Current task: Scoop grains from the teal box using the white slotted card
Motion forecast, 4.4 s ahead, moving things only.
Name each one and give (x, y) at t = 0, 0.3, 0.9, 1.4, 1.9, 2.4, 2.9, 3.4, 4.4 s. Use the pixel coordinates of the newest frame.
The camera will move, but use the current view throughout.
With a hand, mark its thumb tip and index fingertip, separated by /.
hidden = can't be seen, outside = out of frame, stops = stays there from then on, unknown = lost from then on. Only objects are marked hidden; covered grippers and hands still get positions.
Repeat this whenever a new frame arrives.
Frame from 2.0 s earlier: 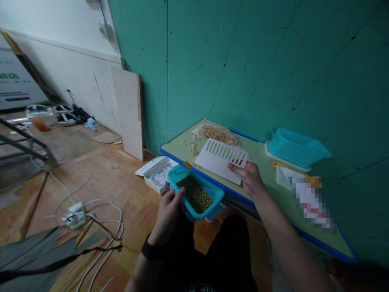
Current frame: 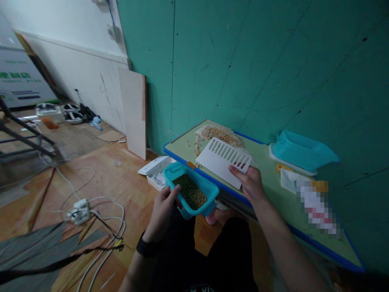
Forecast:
white slotted card: (224, 161) (221, 162) (222, 162) (221, 163) (218, 163) (207, 164) (202, 174) (247, 177) (227, 154)
right hand: (228, 166)/(230, 163) (225, 166)/(226, 164) (226, 167)/(228, 164) (225, 167)/(227, 164) (224, 169)/(225, 167) (212, 175)/(209, 173) (221, 189)/(207, 177) (251, 187)/(247, 184) (232, 157)/(235, 153)

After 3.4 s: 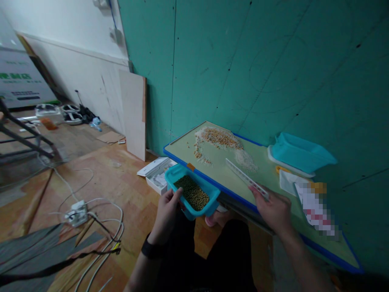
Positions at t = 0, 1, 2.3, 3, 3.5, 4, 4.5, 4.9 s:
white slotted card: (246, 178) (226, 156) (224, 158) (224, 159) (223, 160) (222, 161) (222, 162) (221, 165)
right hand: (251, 189)/(247, 185) (232, 159)/(234, 155) (231, 161)/(232, 156) (231, 161)/(232, 156) (231, 162)/(231, 157) (231, 164)/(231, 159) (230, 165)/(230, 161) (229, 168)/(228, 163)

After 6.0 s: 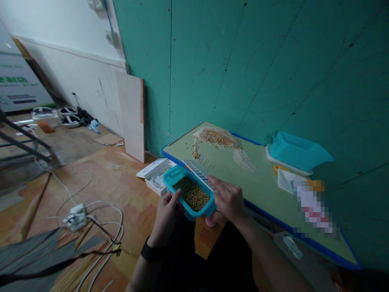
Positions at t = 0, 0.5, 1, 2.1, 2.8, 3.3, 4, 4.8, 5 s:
small teal plastic box: (190, 192) (190, 193) (190, 193) (189, 193) (192, 194) (191, 194) (184, 188) (187, 190) (187, 190)
white slotted card: (199, 174) (209, 166) (212, 163) (199, 145) (228, 154) (251, 156) (203, 141) (201, 144) (199, 145)
right hand: (219, 188)/(204, 176) (218, 176)/(213, 172) (217, 171)/(217, 175) (203, 158)/(201, 156) (236, 170)/(233, 165) (251, 161)/(253, 162) (207, 143)/(209, 142) (205, 145)/(208, 143) (204, 146)/(206, 144)

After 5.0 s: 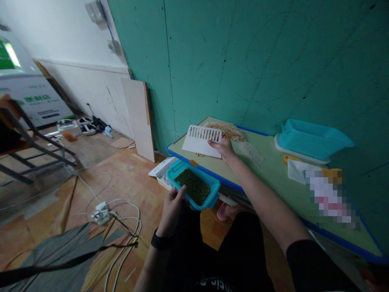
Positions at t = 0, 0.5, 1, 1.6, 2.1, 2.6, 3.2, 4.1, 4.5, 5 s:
small teal plastic box: (193, 185) (193, 184) (194, 184) (194, 184) (194, 184) (191, 183) (182, 179) (172, 171) stops
white slotted card: (202, 141) (201, 143) (205, 147) (223, 156) (225, 164) (223, 158) (208, 136) (199, 140) (195, 142) (185, 149)
left hand: (186, 186)/(185, 194) (185, 185)/(184, 195) (187, 183)/(186, 193) (188, 183)/(186, 194) (187, 182)/(186, 192) (184, 181)/(183, 190) (175, 177)/(174, 187) (165, 167)/(163, 174) stops
right hand: (206, 142)/(210, 139) (206, 145)/(209, 141) (210, 148)/(213, 146) (228, 157)/(231, 155) (231, 165)/(233, 162) (226, 161)/(230, 158) (210, 138)/(212, 141) (202, 142)/(204, 142) (199, 144)/(200, 144) (190, 153)/(191, 152)

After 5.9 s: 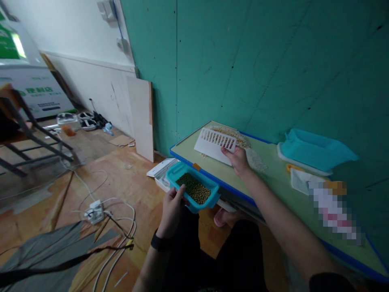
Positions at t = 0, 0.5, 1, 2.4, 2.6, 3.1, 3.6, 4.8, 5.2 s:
white slotted card: (215, 145) (214, 145) (212, 146) (210, 149) (210, 150) (211, 159) (217, 144) (213, 145) (211, 146)
right hand: (220, 147)/(222, 147) (218, 147)/(219, 147) (217, 148)/(218, 146) (216, 152)/(216, 149) (216, 153)/(216, 150) (216, 163)/(216, 160) (221, 146)/(223, 143) (218, 148)/(219, 145) (218, 149)/(219, 145)

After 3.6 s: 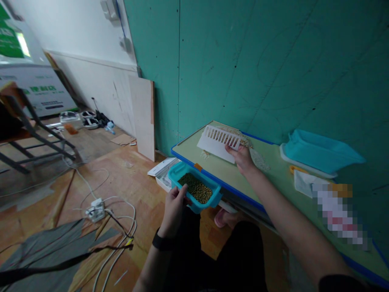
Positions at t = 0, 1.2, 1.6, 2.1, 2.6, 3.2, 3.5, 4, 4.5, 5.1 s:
white slotted card: (219, 144) (215, 145) (213, 146) (213, 147) (213, 147) (211, 149) (210, 150) (213, 160) (184, 163) (189, 150)
right hand: (223, 146)/(225, 143) (220, 148)/(221, 145) (220, 149)/(221, 145) (219, 150)/(220, 147) (219, 150)/(220, 147) (218, 152)/(218, 149) (218, 154)/(217, 151) (219, 163)/(219, 161) (197, 173)/(187, 164) (183, 163)/(174, 152)

